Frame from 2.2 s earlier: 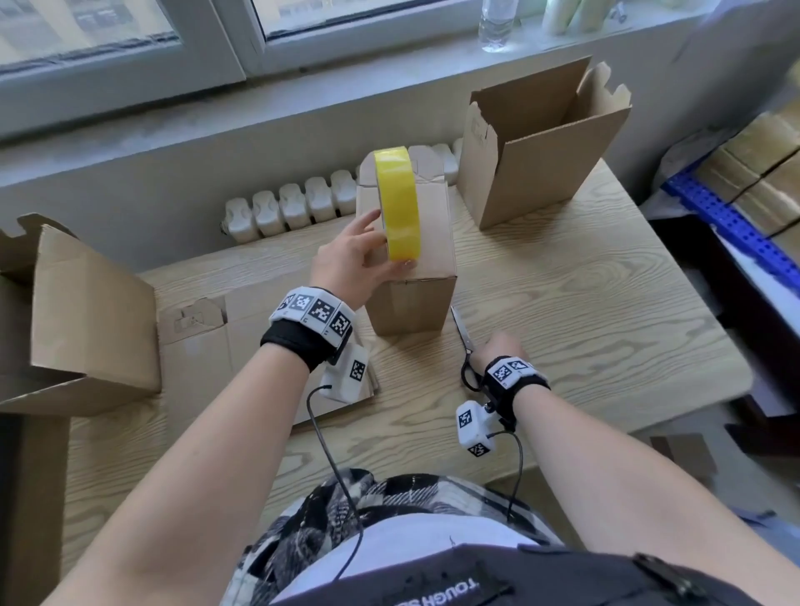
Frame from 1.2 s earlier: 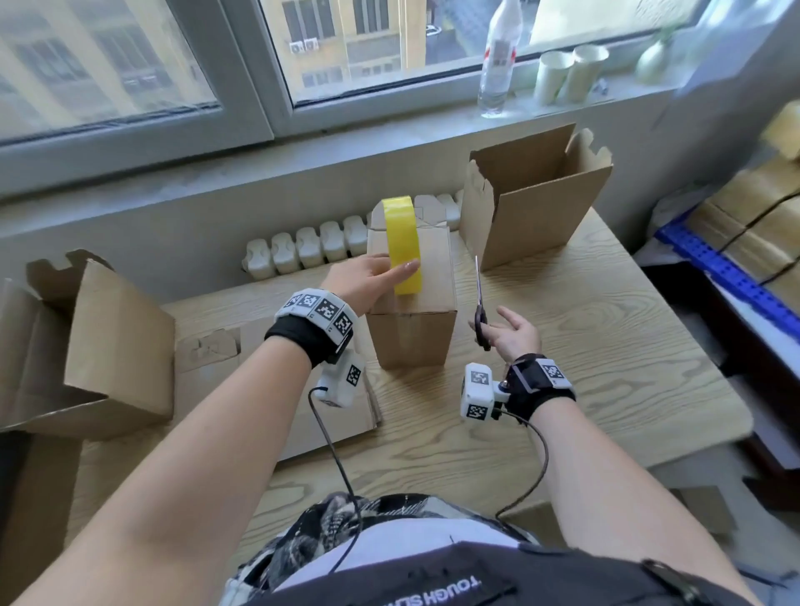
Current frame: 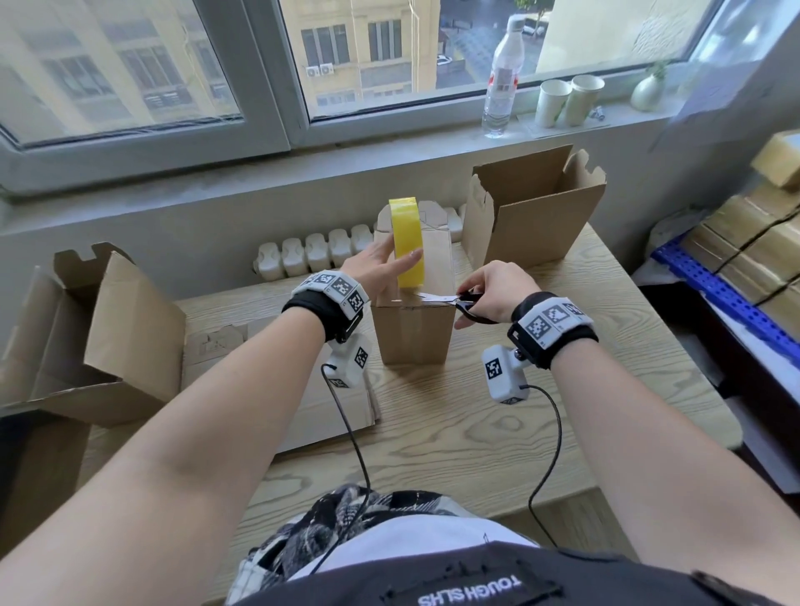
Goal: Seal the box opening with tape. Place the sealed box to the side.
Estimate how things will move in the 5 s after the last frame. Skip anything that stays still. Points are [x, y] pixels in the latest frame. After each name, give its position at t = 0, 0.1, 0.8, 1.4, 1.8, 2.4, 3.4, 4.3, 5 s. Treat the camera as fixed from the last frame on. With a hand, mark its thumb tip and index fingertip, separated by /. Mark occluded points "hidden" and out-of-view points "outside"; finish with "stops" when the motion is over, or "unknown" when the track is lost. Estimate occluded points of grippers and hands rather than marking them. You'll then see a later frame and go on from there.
yellow tape roll: [406, 241] [408, 242] [407, 233] [407, 238] [405, 239] [402, 240] [354, 214] [341, 369] [338, 362]
black-handled scissors: [452, 301] [448, 297] [446, 294] [442, 298] [483, 301] [466, 369] [457, 365] [453, 370] [453, 370]
brown cardboard box: [416, 290] [416, 290] [416, 290] [416, 290] [416, 290] [416, 290] [416, 290] [416, 290] [461, 209]
left hand: [426, 249]/[414, 229] [426, 248]/[416, 233] [429, 307]/[410, 258] [421, 300]/[405, 262] [417, 292]/[408, 264] [416, 282]/[408, 259] [380, 249]/[372, 239] [345, 333]/[347, 317] [403, 241]/[406, 213]
right hand: [452, 325]/[455, 299] [448, 318]/[450, 297] [449, 307]/[452, 298] [446, 299]/[449, 295] [491, 313]/[499, 296] [458, 381]/[477, 381] [465, 370]/[464, 374] [470, 307]/[462, 311] [475, 248]/[499, 235]

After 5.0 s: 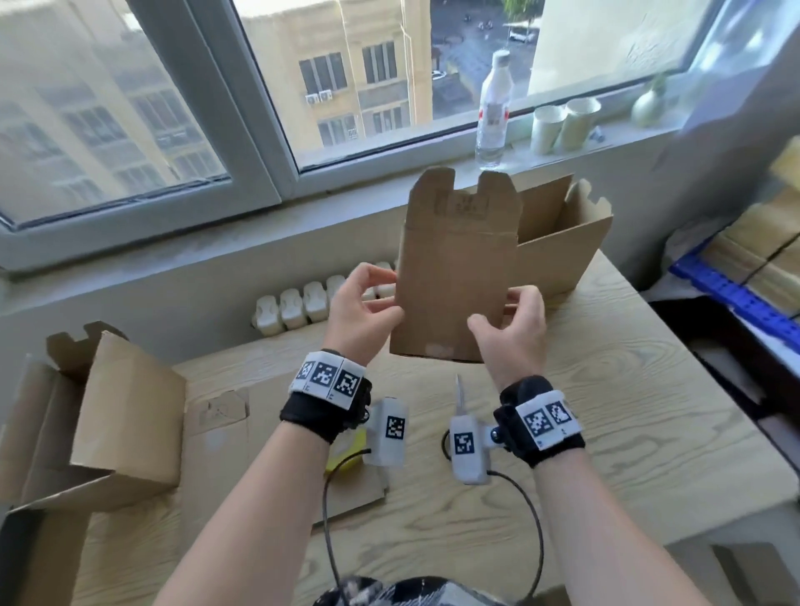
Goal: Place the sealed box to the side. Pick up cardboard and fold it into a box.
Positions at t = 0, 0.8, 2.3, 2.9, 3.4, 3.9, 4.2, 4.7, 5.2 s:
yellow tape roll: [348, 447] [348, 447] [348, 447] [348, 447] [348, 447] [348, 447] [348, 447] [335, 422] [408, 386]
brown cardboard box: [455, 272] [522, 284] [485, 277] [577, 297] [590, 298] [596, 294] stops
left hand: [395, 312]/[396, 285] [542, 356]/[448, 289] [507, 337]/[421, 268] [548, 325]/[531, 267] [507, 321]/[495, 283] [320, 384]/[321, 372] [253, 461]/[240, 455] [242, 503]/[184, 507] [262, 484]/[208, 491]
right hand: [474, 315]/[499, 298] [519, 373]/[540, 358] [612, 271]/[594, 243] [644, 318]/[670, 300] [584, 331]/[609, 325] [413, 362]/[414, 353] [343, 434]/[354, 414] [362, 422]/[378, 412] [414, 400]/[442, 405]

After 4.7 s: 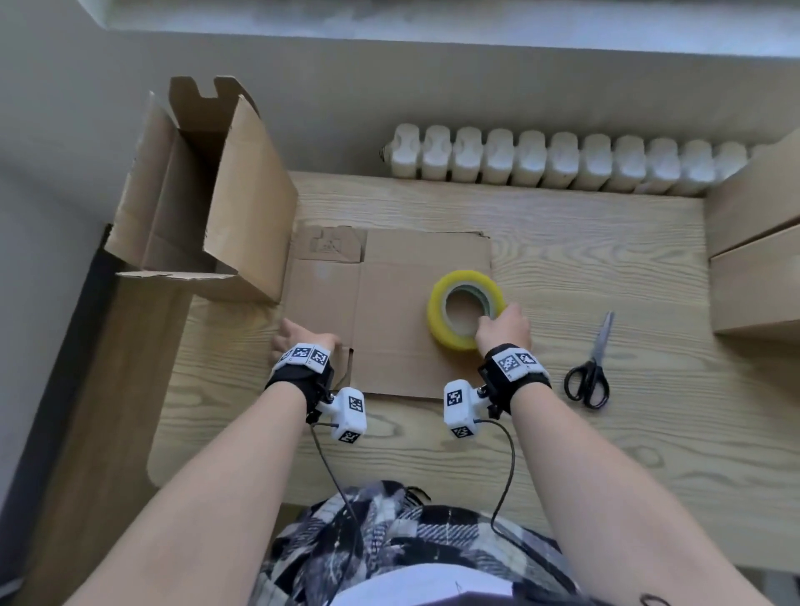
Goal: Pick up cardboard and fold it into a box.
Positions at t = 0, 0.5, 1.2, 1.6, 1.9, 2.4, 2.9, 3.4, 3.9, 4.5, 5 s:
yellow tape roll: [465, 310] [563, 305] [610, 329] stops
brown cardboard box: [388, 310] [388, 310] [429, 291] [473, 250] [513, 222] [500, 248] [466, 239] [459, 273] [460, 262] stops
left hand: [338, 346]/[282, 325] [363, 337]/[307, 321] [350, 309]/[307, 292] [378, 298]/[356, 259] [372, 255]/[368, 247] [397, 224]/[380, 215] [346, 198]/[351, 238] [346, 207]/[356, 194] [325, 207]/[392, 213] [407, 232]/[388, 206] [404, 248]/[379, 200]
right hand: [489, 320]/[506, 316] [549, 320]/[571, 335] [531, 324]/[539, 317] [578, 311]/[596, 299] [669, 244]/[662, 234] [586, 254]/[638, 226] [590, 227]/[606, 221] [591, 229]/[554, 225] [603, 209]/[524, 223] [509, 271]/[527, 226] [500, 274]/[567, 216]

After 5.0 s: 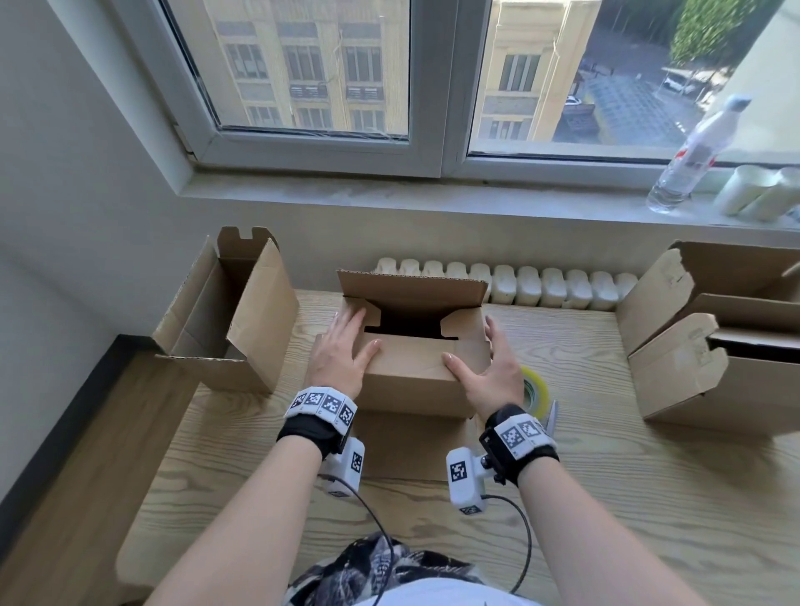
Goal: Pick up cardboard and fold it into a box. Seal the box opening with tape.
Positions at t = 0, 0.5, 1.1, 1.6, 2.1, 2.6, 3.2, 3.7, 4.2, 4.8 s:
yellow tape roll: [528, 392] [528, 392] [528, 392] [528, 392] [528, 392] [520, 382] [525, 314] [452, 339] [441, 348] [440, 340]
left hand: [376, 338]/[360, 305] [376, 339]/[333, 294] [378, 346]/[345, 307] [435, 353]/[425, 316] [437, 351]/[425, 313] [436, 348]/[423, 313] [431, 346]/[424, 311] [416, 344]/[426, 309] [413, 277]/[428, 298] [410, 289]/[407, 301]
right hand: [445, 356]/[489, 316] [441, 332]/[464, 277] [450, 356]/[453, 333] [451, 355]/[454, 332] [527, 397]/[532, 383] [497, 413]/[506, 410] [545, 281]/[508, 289] [462, 329]/[465, 292] [463, 329]/[442, 298] [448, 318]/[442, 295]

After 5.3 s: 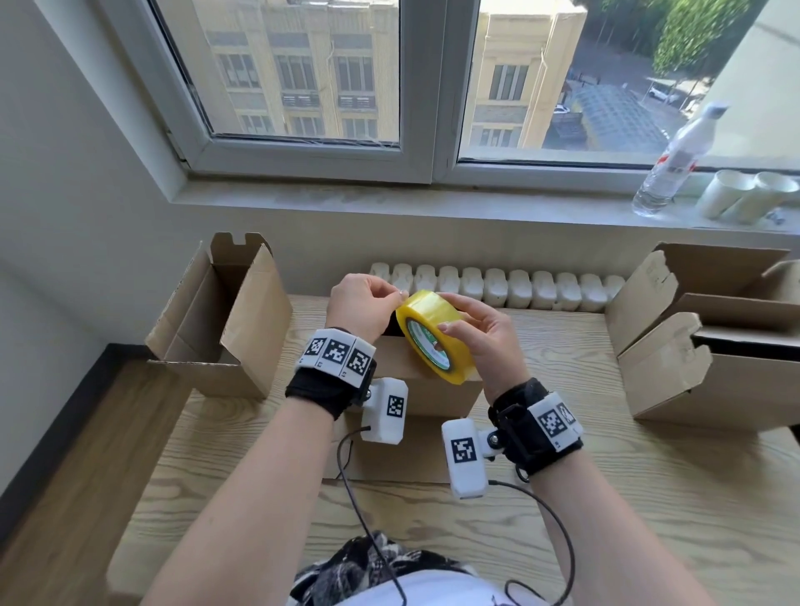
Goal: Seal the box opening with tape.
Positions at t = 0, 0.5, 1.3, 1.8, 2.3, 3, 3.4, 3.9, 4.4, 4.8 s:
yellow tape roll: [436, 336] [435, 343] [431, 350] [451, 318] [504, 340] [557, 339] [547, 332] [517, 310] [505, 329] [491, 305]
left hand: [406, 291]/[401, 301] [401, 298]/[390, 315] [404, 295]/[385, 324] [408, 272]/[395, 293] [386, 262]/[377, 283] [352, 251]/[348, 272] [341, 271]/[339, 296] [366, 306]/[347, 298] [369, 329]/[337, 314] [373, 331]/[347, 306]
right hand: [439, 325]/[438, 296] [440, 321]/[434, 302] [421, 324]/[428, 315] [426, 300]/[450, 293] [470, 301]/[492, 296] [509, 308]/[555, 328] [501, 301]/[558, 325] [491, 285]/[537, 291] [473, 304]/[516, 314] [468, 277]/[505, 298]

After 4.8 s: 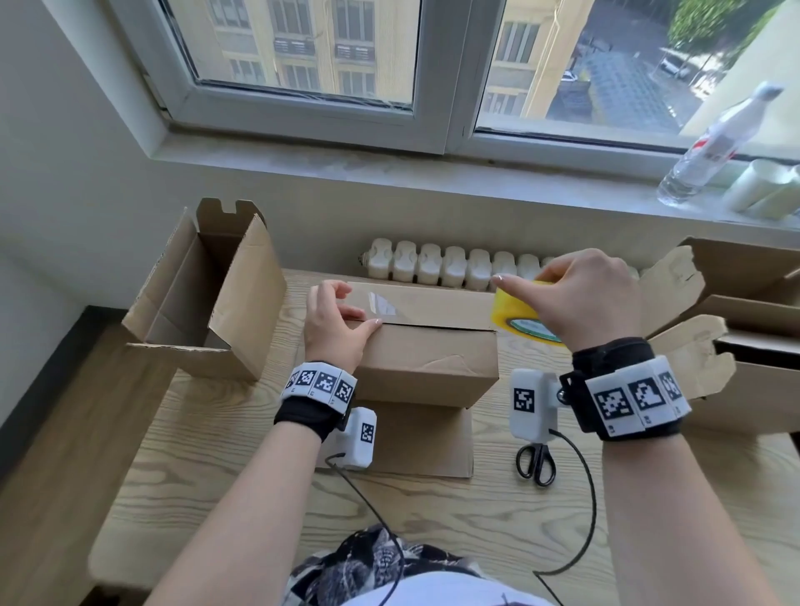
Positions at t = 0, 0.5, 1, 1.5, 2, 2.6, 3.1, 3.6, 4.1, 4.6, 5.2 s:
yellow tape roll: [534, 316] [503, 325] [481, 328] [474, 329] [468, 330] [466, 330] [467, 330] [465, 326] [490, 321] [535, 325] [551, 352]
brown cardboard box: [416, 344] [418, 345] [417, 345] [412, 348] [402, 350] [402, 350] [401, 351] [406, 348] [416, 348] [422, 351] [427, 353]
left hand: [379, 321]/[351, 293] [384, 324]/[356, 299] [375, 301]/[375, 282] [351, 293]/[358, 279] [315, 313]/[317, 300] [317, 328]/[320, 323] [327, 330]/[341, 335] [370, 305]/[339, 322] [370, 303]/[344, 324] [368, 301]/[349, 327] [370, 302]/[351, 325]
right hand: [495, 273]/[534, 298] [471, 280]/[502, 309] [444, 291]/[490, 314] [435, 295]/[474, 308] [427, 295]/[468, 296] [426, 295]/[466, 294] [428, 295]/[466, 293] [436, 289]/[464, 300] [498, 282]/[544, 319] [526, 272]/[559, 314] [537, 302]/[579, 338]

